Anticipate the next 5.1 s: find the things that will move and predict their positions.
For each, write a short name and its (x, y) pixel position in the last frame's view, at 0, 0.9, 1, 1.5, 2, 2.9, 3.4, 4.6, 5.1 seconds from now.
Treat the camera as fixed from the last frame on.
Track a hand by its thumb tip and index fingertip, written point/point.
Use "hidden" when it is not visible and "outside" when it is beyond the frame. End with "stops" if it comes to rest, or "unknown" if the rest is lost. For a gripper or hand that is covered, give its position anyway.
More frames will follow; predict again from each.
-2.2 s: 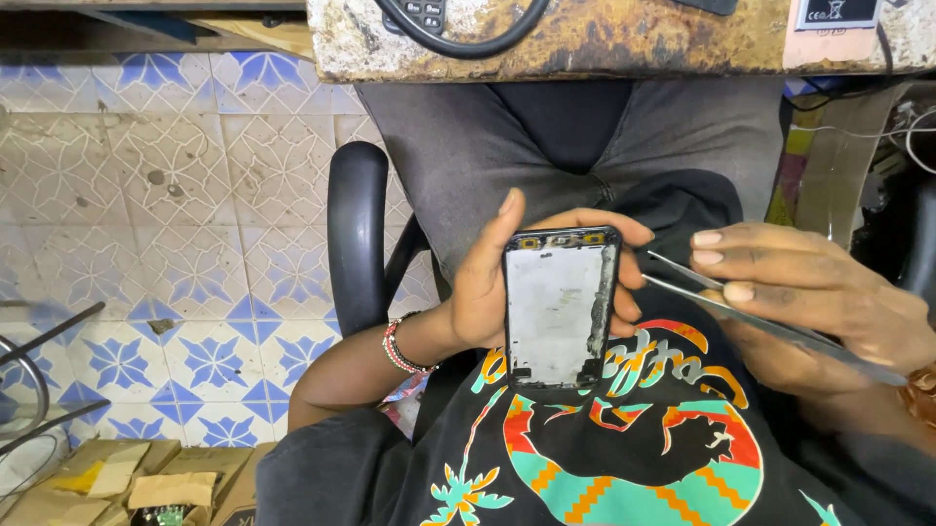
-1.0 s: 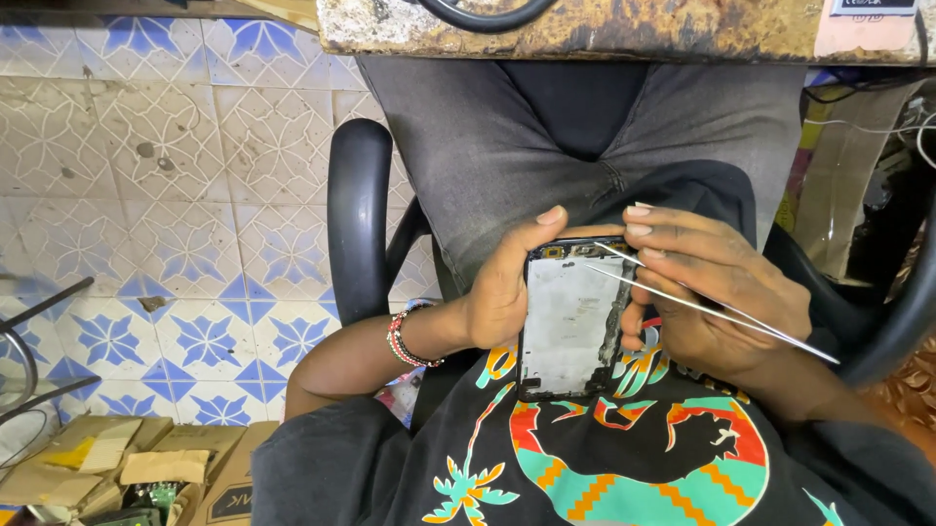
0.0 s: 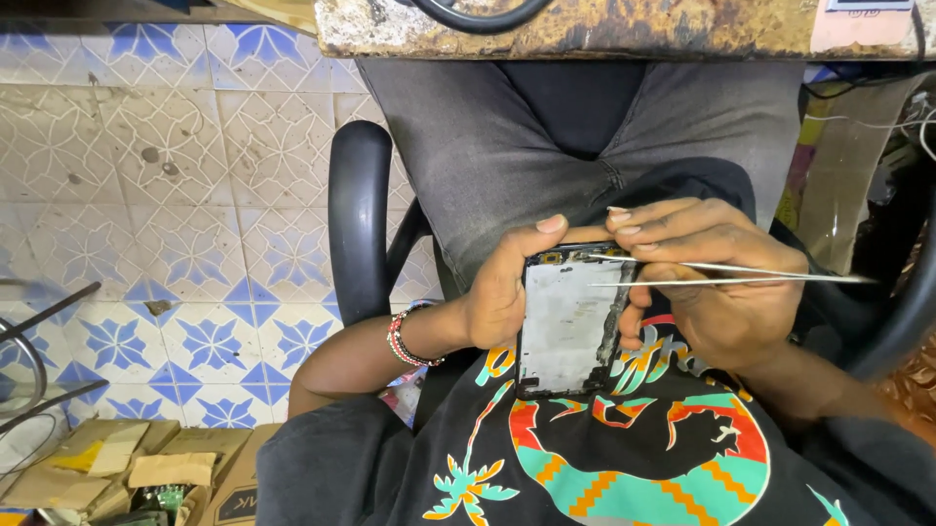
opened smartphone frame: (572, 319) (572, 317) (570, 319) (570, 321) (570, 323) (556, 290) (568, 305) (566, 318) (571, 320)
long metal tweezers: (731, 275) (701, 320) (700, 319) (702, 301) (714, 296) (764, 319) (711, 308) (698, 332) (686, 337)
left hand: (559, 218)/(641, 261) (555, 212)/(644, 238) (558, 213)/(629, 265) (556, 214)/(626, 268) (559, 238)/(622, 257) (489, 189)/(657, 189) (538, 175)/(653, 217) (561, 209)/(649, 242) (575, 287)/(576, 215)
right hand: (660, 267)/(649, 262) (639, 287)/(639, 260) (632, 295)/(631, 262) (628, 263)/(621, 262) (647, 281)/(630, 266) (717, 250)/(721, 239) (647, 276)/(638, 248) (630, 301)/(626, 276) (626, 297)/(621, 271)

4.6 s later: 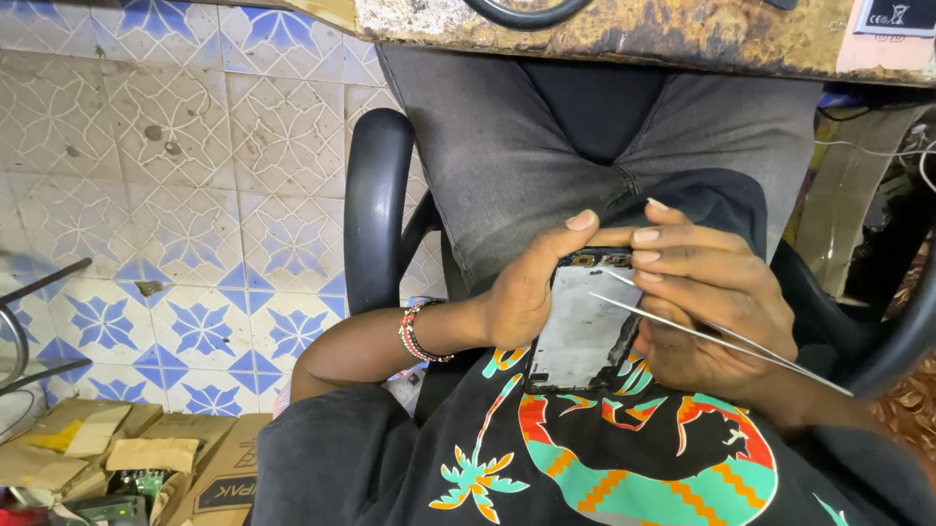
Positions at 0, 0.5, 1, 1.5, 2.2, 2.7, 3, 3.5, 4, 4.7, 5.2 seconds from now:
long metal tweezers: (722, 338) (711, 342) (708, 340) (710, 333) (688, 322) (714, 329) (708, 333) (709, 332) (702, 335) (722, 326) (708, 321)
left hand: (585, 212)/(670, 249) (594, 290)/(600, 219) (579, 292)/(592, 231) (590, 299)/(596, 230) (593, 294)/(584, 222) (585, 235)/(647, 232) (597, 295)/(587, 220) (583, 292)/(591, 233) (583, 307)/(592, 234) (592, 219)/(671, 216) (593, 215)/(666, 231)
right hand: (656, 304)/(651, 280) (652, 300)/(646, 275) (632, 290)/(634, 271) (643, 300)/(642, 271) (619, 281)/(613, 257) (654, 293)/(642, 263) (646, 284)/(638, 254) (634, 285)/(631, 256) (622, 281)/(625, 263) (638, 289)/(648, 271) (631, 280)/(631, 261)

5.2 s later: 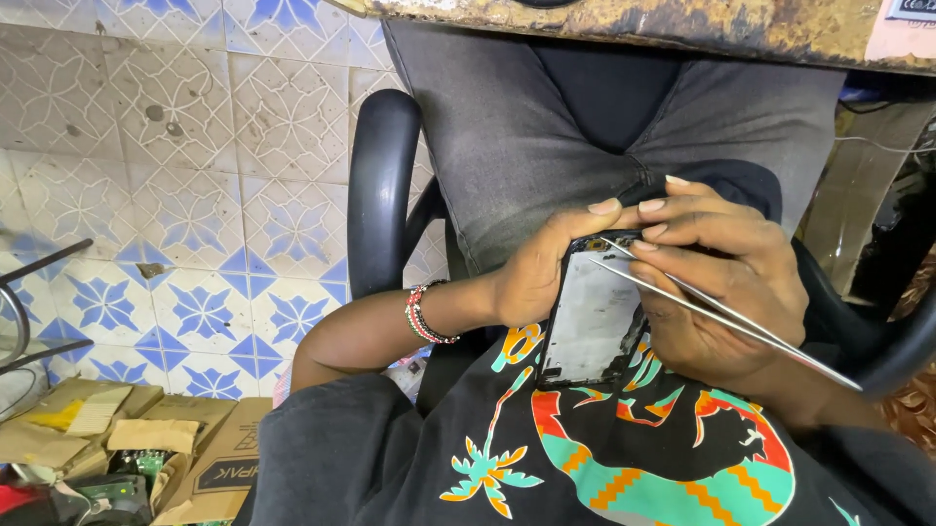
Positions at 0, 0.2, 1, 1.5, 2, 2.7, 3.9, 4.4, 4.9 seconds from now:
long metal tweezers: (725, 317) (738, 326) (696, 325) (727, 332) (717, 331) (712, 323) (732, 325) (737, 334) (729, 329)
left hand: (606, 204)/(680, 223) (608, 229)/(666, 211) (602, 296)/(599, 216) (603, 227)/(670, 225) (606, 279)/(601, 209) (599, 280)/(596, 208) (602, 284)/(602, 213) (608, 264)/(635, 217) (603, 229)/(653, 233)
right hand: (646, 272)/(646, 253) (653, 271)/(658, 255) (613, 262)/(625, 257) (645, 266)/(659, 252) (638, 266)/(644, 252) (615, 256)/(628, 246) (632, 250)/(649, 255) (648, 273)/(658, 260) (631, 248)/(649, 247)

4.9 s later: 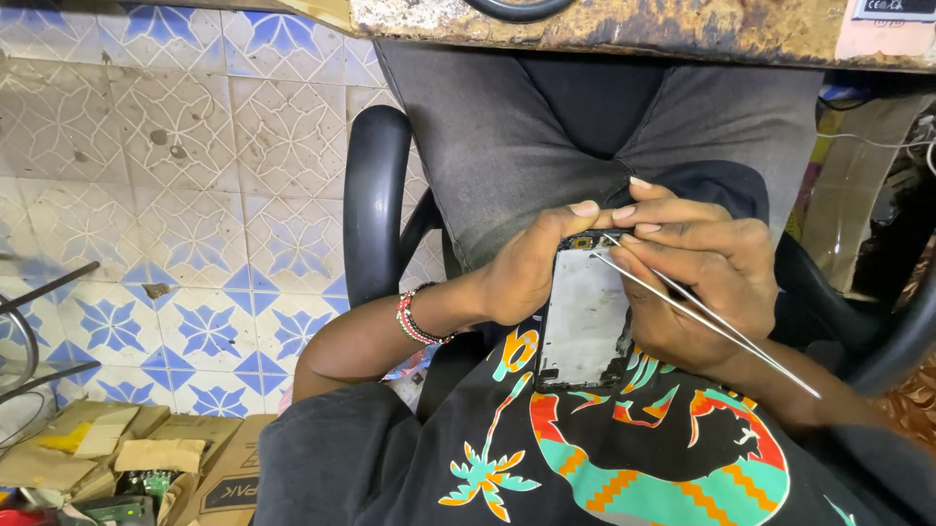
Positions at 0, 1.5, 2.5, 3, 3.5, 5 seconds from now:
long metal tweezers: (709, 320) (697, 320) (692, 289) (654, 300) (753, 341) (694, 294)
left hand: (591, 230)/(640, 233) (593, 273)/(589, 210) (602, 252)/(608, 175) (591, 193)/(637, 265) (585, 200)/(657, 220) (581, 219)/(646, 228)
right hand: (613, 245)/(630, 244) (596, 247)/(618, 246) (613, 247)/(617, 207) (596, 247)/(591, 224) (695, 283)/(687, 239) (654, 300)/(643, 268)

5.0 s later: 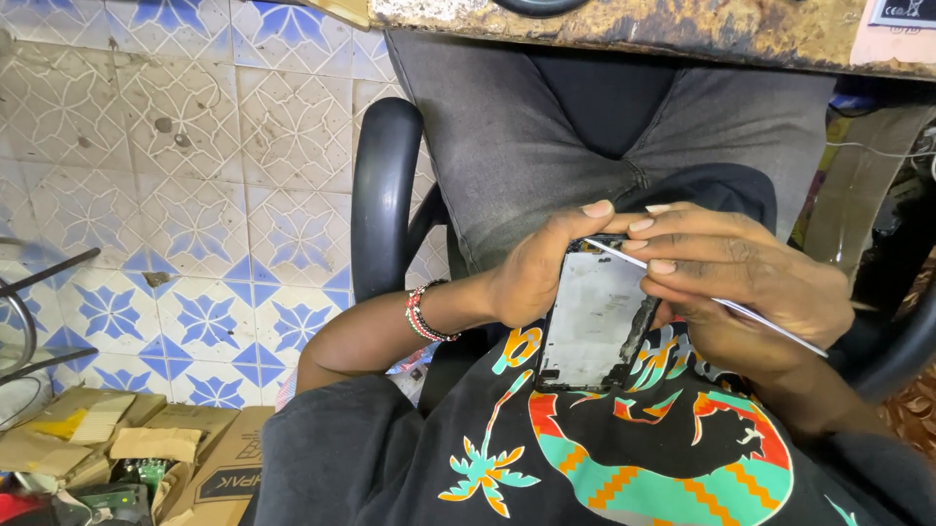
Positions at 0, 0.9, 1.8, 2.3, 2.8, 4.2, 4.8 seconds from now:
long metal tweezers: (706, 297) (722, 289) (708, 281) (719, 283) (709, 281) (702, 303) (801, 290)
left hand: (594, 219)/(658, 231) (607, 222)/(625, 272) (604, 283)/(606, 216) (605, 217)/(630, 289) (599, 282)/(601, 215) (603, 251)/(624, 248) (583, 198)/(688, 166)
right hand: (664, 302)/(657, 269) (659, 273)/(667, 264) (635, 282)/(637, 270) (654, 275)/(658, 259) (630, 274)/(636, 265) (618, 295)/(627, 284) (728, 221)/(741, 231)

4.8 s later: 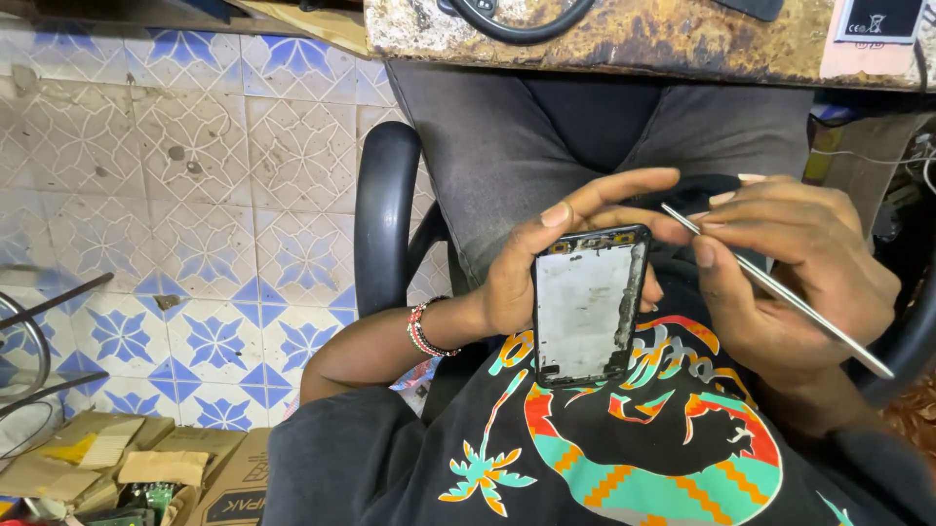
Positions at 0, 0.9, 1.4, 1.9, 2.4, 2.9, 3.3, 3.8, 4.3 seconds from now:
opened smartphone frame: (586, 305) (585, 302) (581, 303) (577, 299) (575, 289) (581, 305) (577, 309) stops
long metal tweezers: (775, 288) (731, 329) (708, 331) (773, 306) (786, 304) (694, 331) (677, 325) stops
left hand: (565, 208)/(666, 176) (570, 194)/(671, 177) (565, 192)/(662, 188) (548, 193)/(655, 181) (548, 187)/(661, 178) (566, 189)/(662, 225) (575, 204)/(656, 234) (579, 213)/(658, 238) (578, 221)/(650, 247)
right hand: (703, 225)/(717, 235) (642, 301)/(646, 280) (626, 299)/(632, 279) (693, 256)/(699, 247) (710, 258)/(711, 242) (637, 303)/(634, 287) (631, 305)/(620, 288) (641, 309)/(631, 294) (633, 300)/(622, 294)

